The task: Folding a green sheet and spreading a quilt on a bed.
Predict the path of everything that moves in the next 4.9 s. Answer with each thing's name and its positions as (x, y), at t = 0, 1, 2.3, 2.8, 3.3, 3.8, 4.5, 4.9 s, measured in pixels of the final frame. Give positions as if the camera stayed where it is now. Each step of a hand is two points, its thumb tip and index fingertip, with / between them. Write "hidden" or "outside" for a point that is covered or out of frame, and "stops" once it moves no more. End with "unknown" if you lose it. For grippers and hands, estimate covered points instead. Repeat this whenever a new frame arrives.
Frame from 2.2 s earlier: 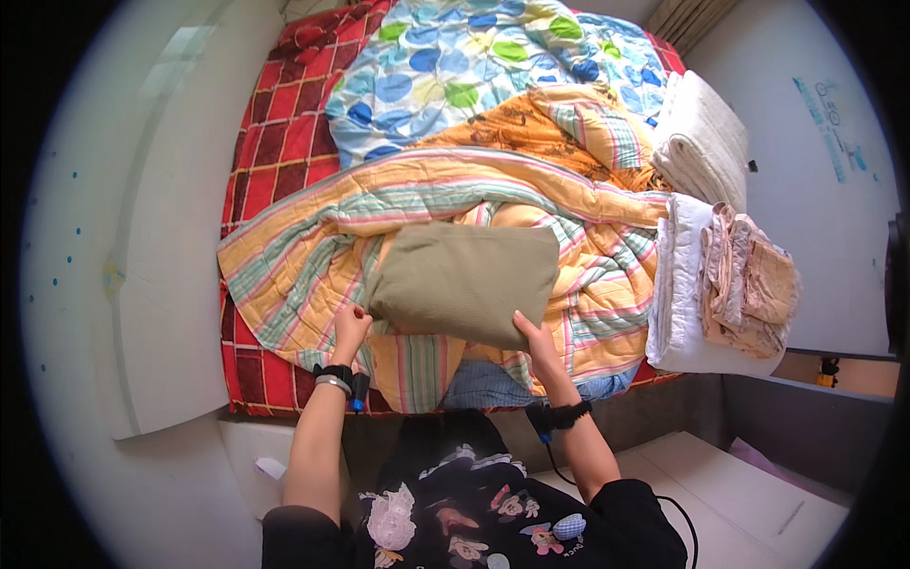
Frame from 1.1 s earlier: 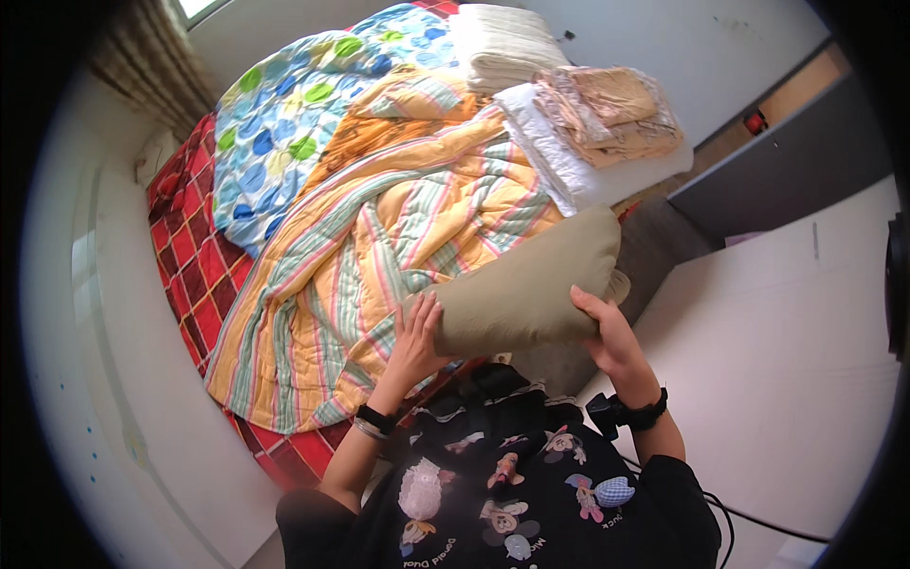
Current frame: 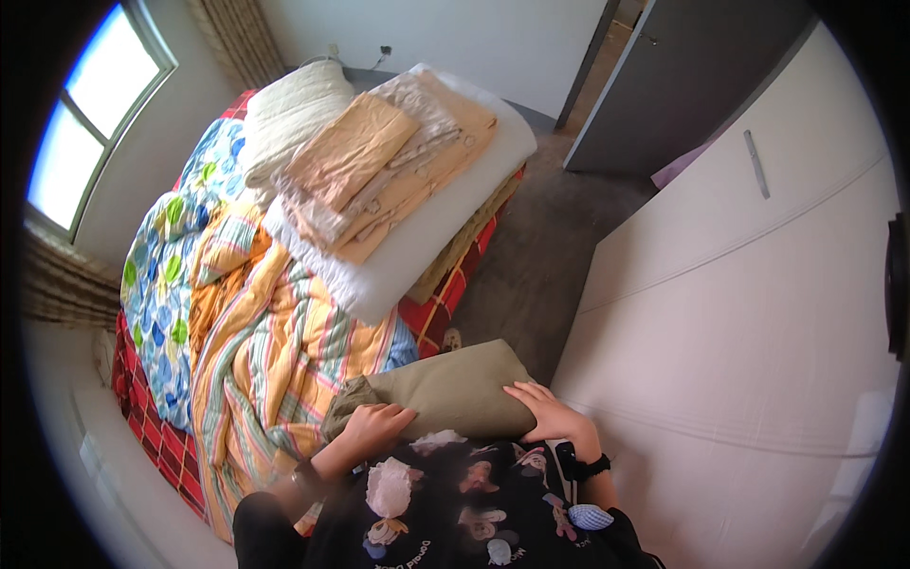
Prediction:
folded olive green sheet: (444, 394) (483, 43) (290, 124) stops
left hand: (399, 424)/(406, 413) (479, 193)/(458, 175) (266, 153)/(264, 154) (213, 182)/(211, 187) (322, 301)/(319, 308) (443, 375)/(450, 384) (454, 523)/(454, 526) (367, 539)/(366, 542)
right hand: (523, 421)/(510, 388) (546, 49)/(528, 45) (348, 140)/(332, 144) (373, 64)/(367, 67) (410, 27)/(407, 30) (426, 127)/(443, 123) (364, 267)/(373, 257) (317, 352)/(320, 344)

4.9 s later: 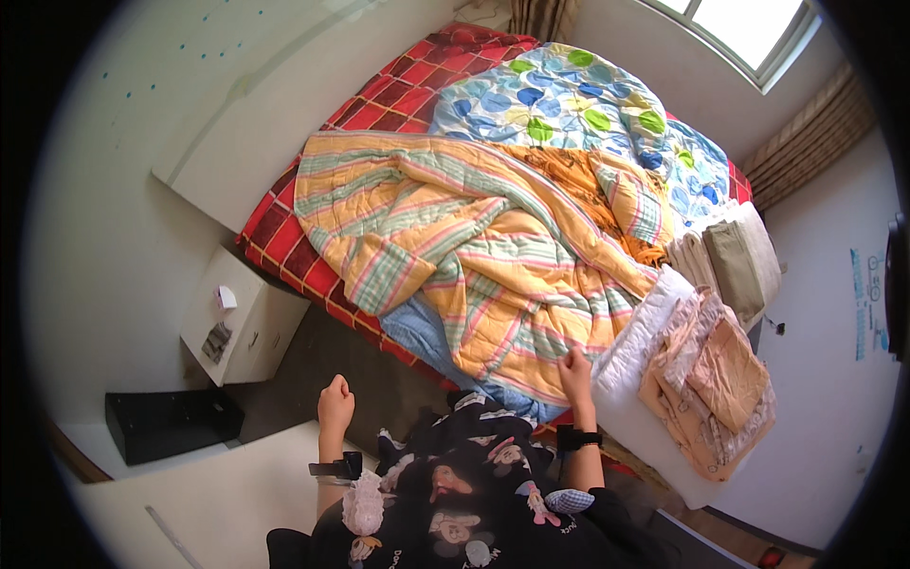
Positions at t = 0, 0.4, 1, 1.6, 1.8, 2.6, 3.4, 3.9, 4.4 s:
orange striped quilt: (476, 242) (476, 242) (452, 246) (447, 232) (448, 235) (450, 243) (448, 238) (458, 225) (457, 236)
left hand: (346, 388)/(343, 387) (347, 298)/(341, 293) (393, 291)/(407, 253) (328, 213)/(330, 209) (279, 187)/(269, 188) (268, 180)/(255, 180) (322, 232)/(346, 229) (272, 138)/(291, 141) (251, 149)/(267, 149)
right hand: (561, 353)/(570, 358) (489, 314)/(498, 317) (430, 367)/(435, 379) (437, 334)/(444, 338) (448, 328)/(464, 329) (471, 312)/(470, 313) (310, 245)/(315, 234) (459, 302)/(458, 307) (508, 347)/(516, 341)

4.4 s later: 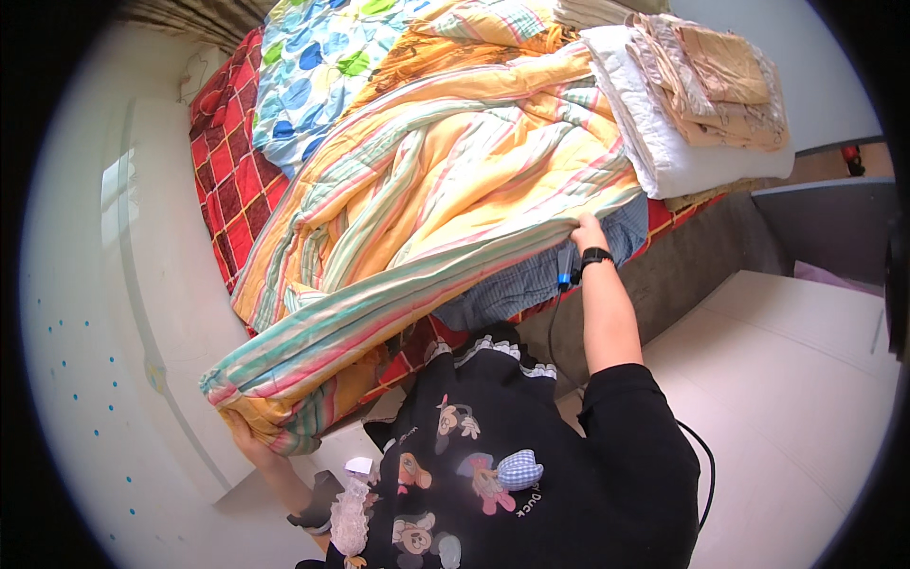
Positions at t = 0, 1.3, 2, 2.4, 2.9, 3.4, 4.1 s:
orange striped quilt: (427, 199) (415, 197) (453, 140) (442, 169) (423, 179) (350, 198) (333, 167)
left hand: (227, 402)/(233, 378) (314, 289)/(295, 260) (474, 277)/(480, 264) (473, 287)/(481, 272) (429, 298)/(434, 279) (333, 323)/(326, 298) (370, 253)/(355, 219)
right hand: (571, 220)/(570, 208) (524, 243)/(527, 249) (568, 181)/(559, 183) (600, 185)/(608, 197) (593, 177)/(601, 191) (533, 179)/(536, 188) (357, 277)/(365, 258)

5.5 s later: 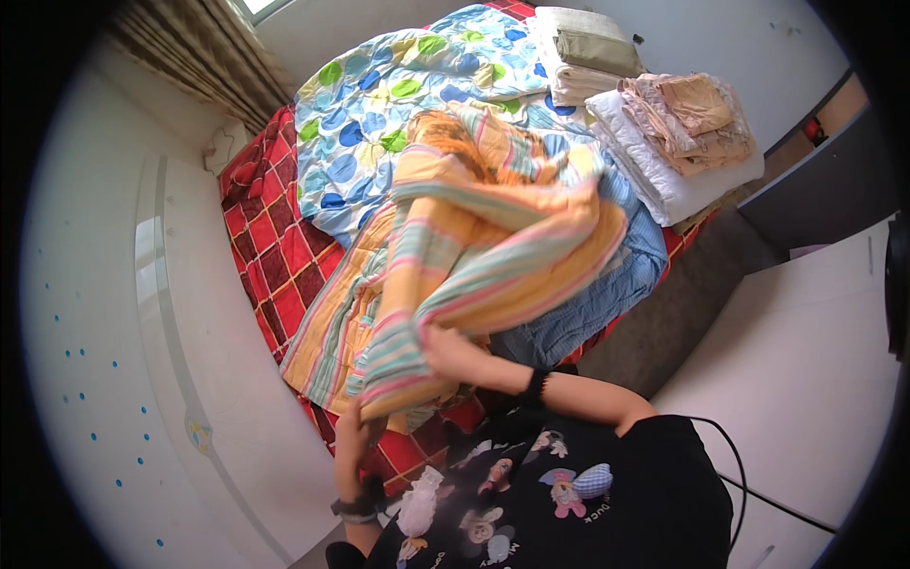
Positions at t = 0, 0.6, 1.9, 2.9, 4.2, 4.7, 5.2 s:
orange striped quilt: (455, 249) (429, 281) (427, 276) (487, 265) (481, 291) (462, 306) (464, 289)
left hand: (376, 411)/(369, 394) (403, 428)/(396, 406) (464, 308)/(424, 292) (441, 316)/(432, 310) (433, 340)/(392, 351) (425, 362)/(427, 373) (399, 363)/(405, 370)
right hand: (421, 345)/(426, 335) (478, 323)/(483, 316) (528, 226)/(521, 221) (597, 329)/(579, 320) (576, 281)/(578, 282) (561, 320)/(557, 332) (598, 279)/(596, 282)

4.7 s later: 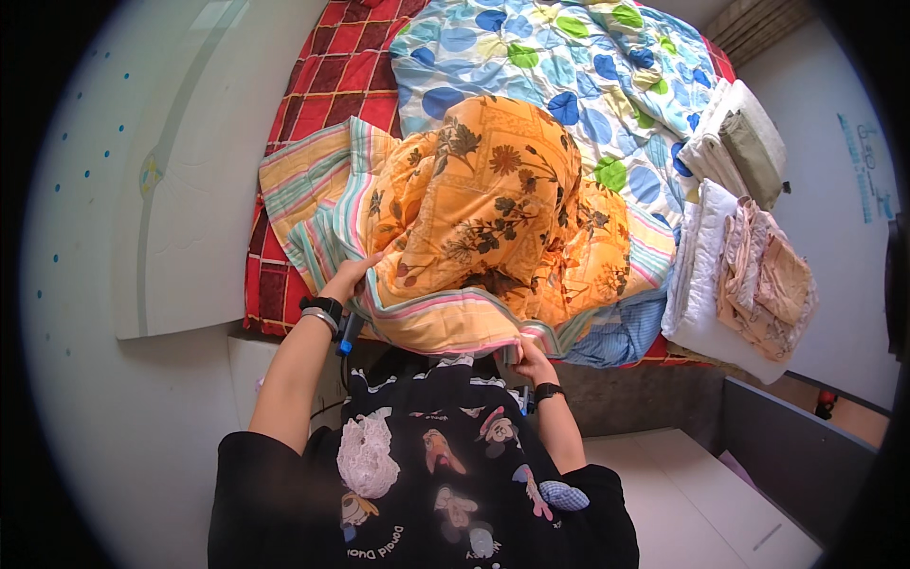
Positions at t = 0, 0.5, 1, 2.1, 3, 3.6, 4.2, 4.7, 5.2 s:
orange striped quilt: (462, 235) (475, 224) (491, 12) (459, 168) (498, 183) (519, 194) (517, 185) (542, 177) (526, 189)
left hand: (387, 248)/(382, 258) (364, 230)/(364, 240) outside (384, 314)/(362, 293) (400, 293)/(384, 268) (405, 311)/(398, 290) (422, 316)/(413, 294) (575, 335)/(574, 287) (600, 329)/(607, 307)
right hand: (523, 326)/(511, 331) (583, 333)/(579, 333) outside (514, 267)/(517, 279) (680, 226)/(684, 224) (615, 313)/(612, 318) (647, 287)/(644, 284) (572, 307)/(572, 291) (662, 323)/(662, 309)

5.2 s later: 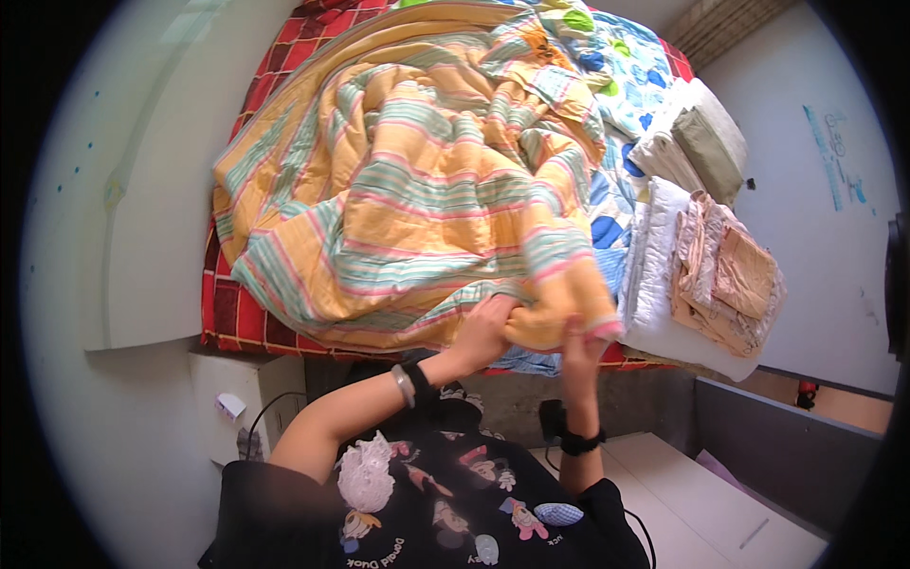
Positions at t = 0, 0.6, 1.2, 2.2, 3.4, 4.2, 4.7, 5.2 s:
orange striped quilt: (419, 192) (352, 257) (314, 293) (424, 284) (432, 276) (409, 245) (420, 280) (430, 310)
left hand: (517, 328)/(522, 305) (445, 379)/(461, 355) (457, 430)/(459, 424) (426, 338)/(422, 324) (570, 411)/(554, 406) (364, 329)/(338, 318) (460, 456)/(445, 414) (502, 454)/(502, 423)
right hand: (575, 314)/(578, 300) (590, 418)/(601, 400) (448, 418)/(472, 399) (651, 368)/(662, 343) (560, 381)/(569, 354) (605, 399)/(617, 390) (623, 320)/(625, 315) (517, 427)/(491, 405)

